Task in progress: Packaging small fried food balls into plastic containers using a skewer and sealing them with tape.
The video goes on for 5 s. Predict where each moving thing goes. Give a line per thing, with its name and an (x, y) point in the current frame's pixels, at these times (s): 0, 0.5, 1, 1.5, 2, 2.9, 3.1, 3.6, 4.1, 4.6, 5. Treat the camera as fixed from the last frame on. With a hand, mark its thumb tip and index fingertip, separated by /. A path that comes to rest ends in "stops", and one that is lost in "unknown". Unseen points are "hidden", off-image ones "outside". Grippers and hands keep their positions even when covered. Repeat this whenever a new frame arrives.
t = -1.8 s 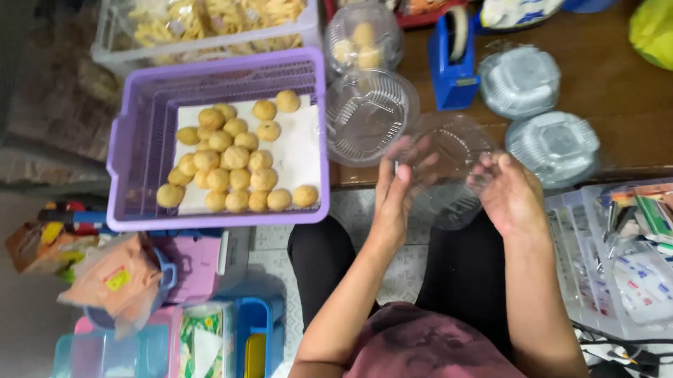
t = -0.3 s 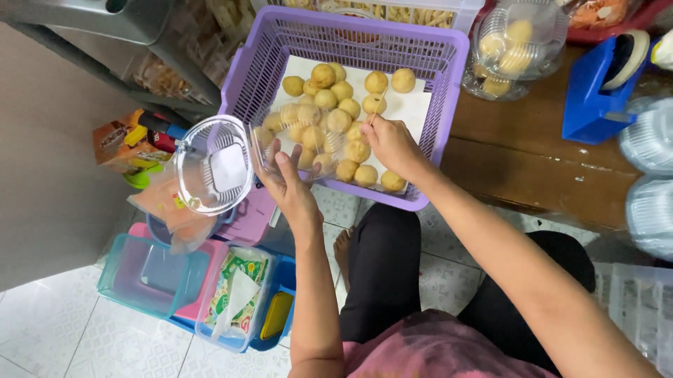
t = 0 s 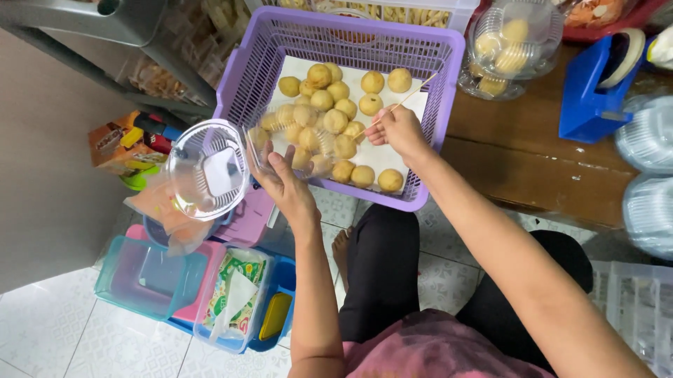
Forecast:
clear plastic clamshell container: (249, 156) (262, 151) (275, 150) (261, 152) (252, 154) (247, 156) (247, 156) (261, 152) (257, 155) (243, 162) (246, 159)
wooden skewer: (397, 105) (423, 88) (421, 97) (409, 84) (377, 88) (387, 87) (398, 86) (377, 90) (398, 111) (379, 94) (360, 111)
fried food ball: (344, 147) (343, 111) (338, 135) (301, 132) (295, 131) (293, 135) (293, 136) (299, 150) (308, 149) (268, 160) (268, 155)
fried food ball: (335, 121) (335, 121) (335, 121) (335, 121) (336, 122) (336, 120) (334, 106) (313, 127) (302, 123) (261, 135) (268, 128)
left hand: (270, 157)/(247, 152) (281, 150)/(258, 143) (278, 150)/(269, 139) (266, 152)/(257, 139) (255, 156)/(249, 148) (247, 159)/(242, 152) (249, 159)/(242, 152) (259, 158)/(257, 139) (251, 162)/(255, 146) (236, 167)/(241, 153) (239, 165)/(243, 149)
right hand: (383, 110)/(372, 121) (413, 84)/(398, 91) (407, 97)/(395, 106) (391, 92)/(386, 99) (362, 95)/(361, 102) (377, 88)/(365, 98) (390, 82)/(376, 87) (353, 99)/(342, 111) (381, 114)/(368, 123) (365, 104)/(366, 111) (353, 117)/(358, 123)

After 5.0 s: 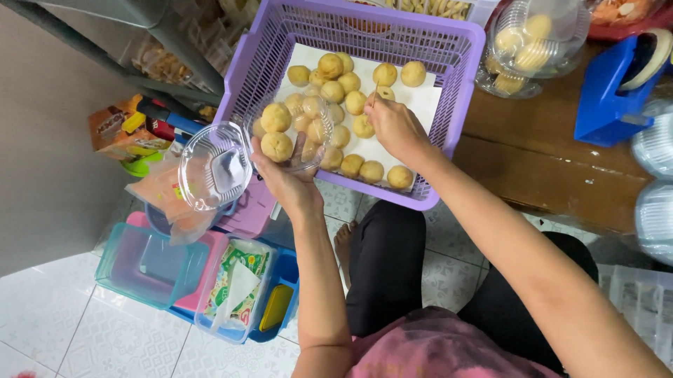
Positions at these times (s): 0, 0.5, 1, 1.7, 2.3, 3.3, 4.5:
clear plastic clamshell container: (254, 149) (255, 147) (255, 149) (262, 147) (283, 143) (266, 147) (399, 181)
wooden skewer: (373, 103) (424, 88) (381, 89) (435, 56) (440, 85) (403, 51) (413, 49)
fried food ball: (277, 146) (276, 146) (277, 148) (281, 145) (308, 142) (289, 145) (394, 205)
fried food ball: (276, 118) (275, 118) (276, 119) (281, 116) (311, 113) (291, 116) (433, 180)
fried food ball: (364, 126) (364, 123) (364, 126) (361, 75) (352, 127) (318, 130) (439, 231)
left hand: (248, 155)/(251, 139) (249, 156)/(247, 141) (248, 156)/(247, 142) (259, 153)/(256, 135) (283, 150)/(281, 127) (265, 153)/(264, 134) (376, 195)/(386, 155)
right hand: (366, 109)/(370, 115) (415, 88)/(402, 96) (372, 104)/(373, 110) (434, 52)/(418, 56) (422, 86)/(410, 96) (391, 72)/(391, 84) (454, 108)/(403, 127)

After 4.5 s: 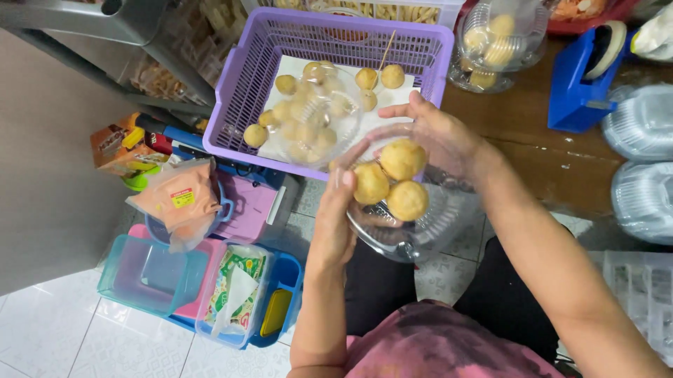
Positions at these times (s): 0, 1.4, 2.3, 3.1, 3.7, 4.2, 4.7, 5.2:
clear plastic clamshell container: (373, 163) (506, 133) (506, 143) (496, 151) stops
fried food ball: (368, 183) (486, 163) (495, 157) (488, 160) stops
fried food ball: (403, 159) (489, 139) (498, 133) (492, 134) stops
fried food ball: (407, 201) (511, 151) (520, 145) (513, 147) stops
left hand: (348, 171)/(360, 140) (473, 160)/(455, 152) (464, 163)/(455, 155) (460, 163)/(447, 153) (465, 162)/(458, 163) (466, 164)/(459, 164) (458, 166)/(449, 160) (447, 166)/(443, 163)
right hand: (418, 93)/(378, 117) (547, 111)/(548, 97) (544, 151)/(549, 129) (527, 178)/(536, 170) (517, 179)/(523, 173) (516, 176)/(525, 170) (564, 157)/(581, 154) (620, 91)/(598, 95)

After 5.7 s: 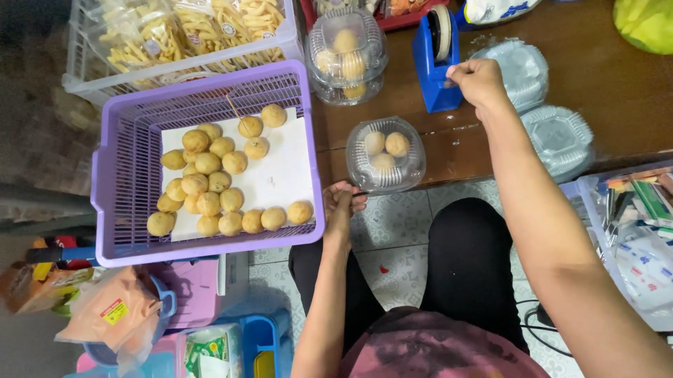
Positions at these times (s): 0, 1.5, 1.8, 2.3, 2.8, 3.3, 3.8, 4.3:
piece of clear tape: (446, 71) (449, 88) (449, 88) (447, 88) (457, 104) (396, 202) (393, 195) (391, 193)
left hand: (348, 186)/(346, 184) (344, 186)/(345, 184) (344, 187)/(344, 185) (344, 190)/(343, 188) (349, 196)/(349, 192) (382, 190)/(382, 194) (386, 188)/(389, 192) (385, 189)/(389, 191)
right hand: (449, 67)/(447, 74) (450, 94)/(451, 98) (450, 93)/(451, 97) (447, 91)/(450, 96) (459, 102)/(459, 102) (398, 203)/(398, 196) (396, 199)/(408, 191) (397, 194)/(411, 192)

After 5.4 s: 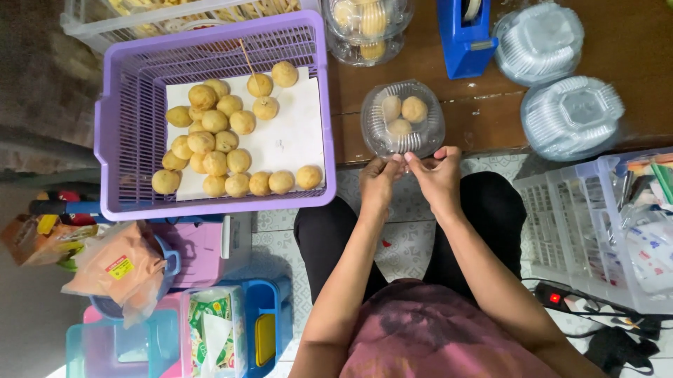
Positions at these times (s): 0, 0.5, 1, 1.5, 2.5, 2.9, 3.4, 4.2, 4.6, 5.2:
clear plastic clamshell container: (403, 120) (402, 120) (401, 119) (400, 121) (400, 122) (399, 121) (403, 88) outside stops
fried food ball: (400, 129) (399, 130) (398, 129) (398, 131) (398, 132) (396, 132) (399, 102) outside stops
fried food ball: (391, 107) (391, 107) (388, 107) (388, 108) (388, 109) (387, 109) (390, 73) outside stops
fried food ball: (414, 109) (414, 110) (413, 109) (412, 110) (412, 110) (411, 111) (420, 78) outside stops
left hand: (399, 154)/(403, 157) (392, 157)/(395, 165) (392, 154)/(396, 162) (390, 156)/(393, 164) (392, 156)/(395, 163) (363, 138)/(349, 133) (363, 113)/(350, 94) outside outside (369, 24)/(346, 6)
right hand: (410, 156)/(435, 153) (406, 166)/(432, 154) (406, 159)/(433, 153) (414, 158)/(431, 155) (424, 152)/(437, 153) (452, 116)/(452, 115) (456, 96)/(456, 76) outside outside (489, 24)/(489, 5)

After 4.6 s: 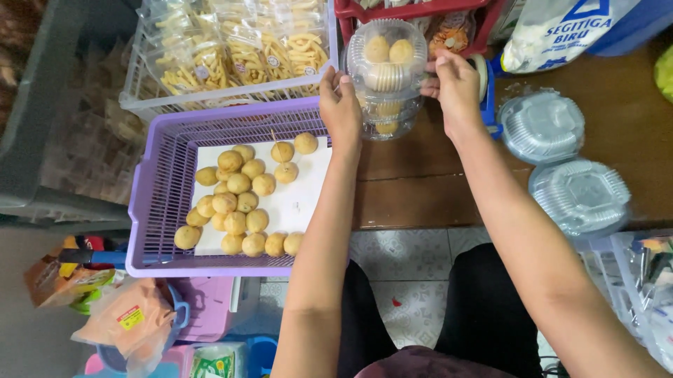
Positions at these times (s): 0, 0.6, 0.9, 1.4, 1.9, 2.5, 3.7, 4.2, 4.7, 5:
clear plastic clamshell container: hidden (574, 164) (574, 164) (566, 162) (566, 160) (566, 162) (570, 156) (450, 169) (348, 203) (247, 247)
left hand: (343, 79)/(330, 69) (388, 121)/(368, 105) (505, 188)/(504, 179) (535, 221)/(527, 209) (537, 220)/(537, 208) (539, 220)/(539, 209) (515, 199)/(503, 169) (440, 198)/(438, 167) (345, 231)/(352, 192) (260, 260)/(258, 228)
right hand: (441, 58)/(437, 48) (496, 123)/(496, 106) (562, 200)/(570, 188) (551, 218)/(639, 182) (554, 212)/(628, 180) (558, 212)/(623, 183) (642, 232)/(548, 196) (570, 235)/(481, 203) (431, 223)/(408, 193) (349, 200)/(321, 184)

